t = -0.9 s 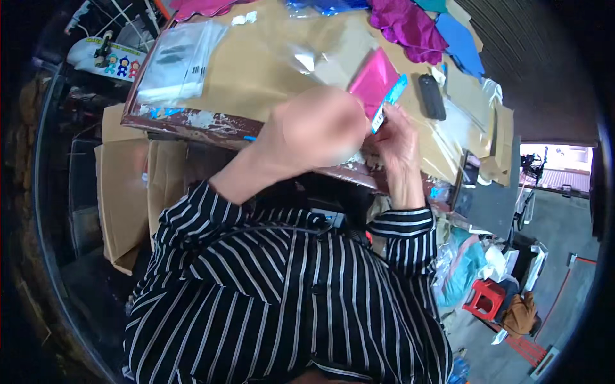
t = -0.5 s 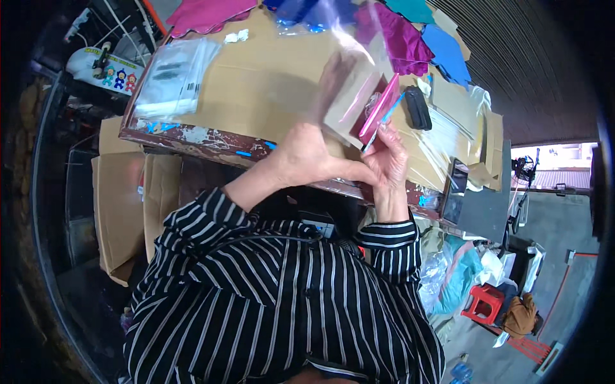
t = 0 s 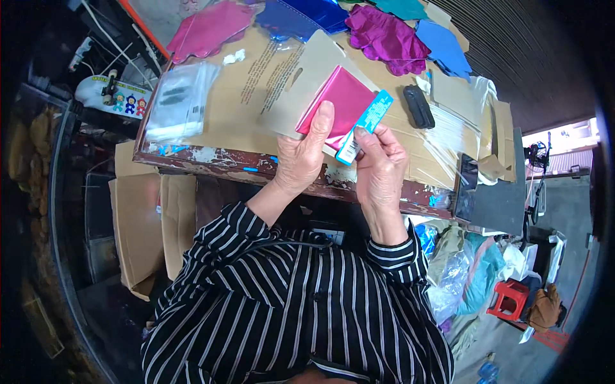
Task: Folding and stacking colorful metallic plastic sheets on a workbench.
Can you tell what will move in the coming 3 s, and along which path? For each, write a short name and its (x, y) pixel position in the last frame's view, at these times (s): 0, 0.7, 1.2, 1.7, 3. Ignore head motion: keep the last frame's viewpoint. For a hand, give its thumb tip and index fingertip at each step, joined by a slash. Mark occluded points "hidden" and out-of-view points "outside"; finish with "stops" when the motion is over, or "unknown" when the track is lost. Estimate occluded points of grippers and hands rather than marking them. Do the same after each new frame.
pink metallic sheet packet with cardboard backing and blue label: (334, 104) (331, 108) (344, 123) (340, 124) (334, 122)
left hand: (324, 106)/(327, 95) (289, 91)/(307, 77) (310, 157)/(306, 144) (320, 125)/(301, 116) (312, 127)/(295, 117)

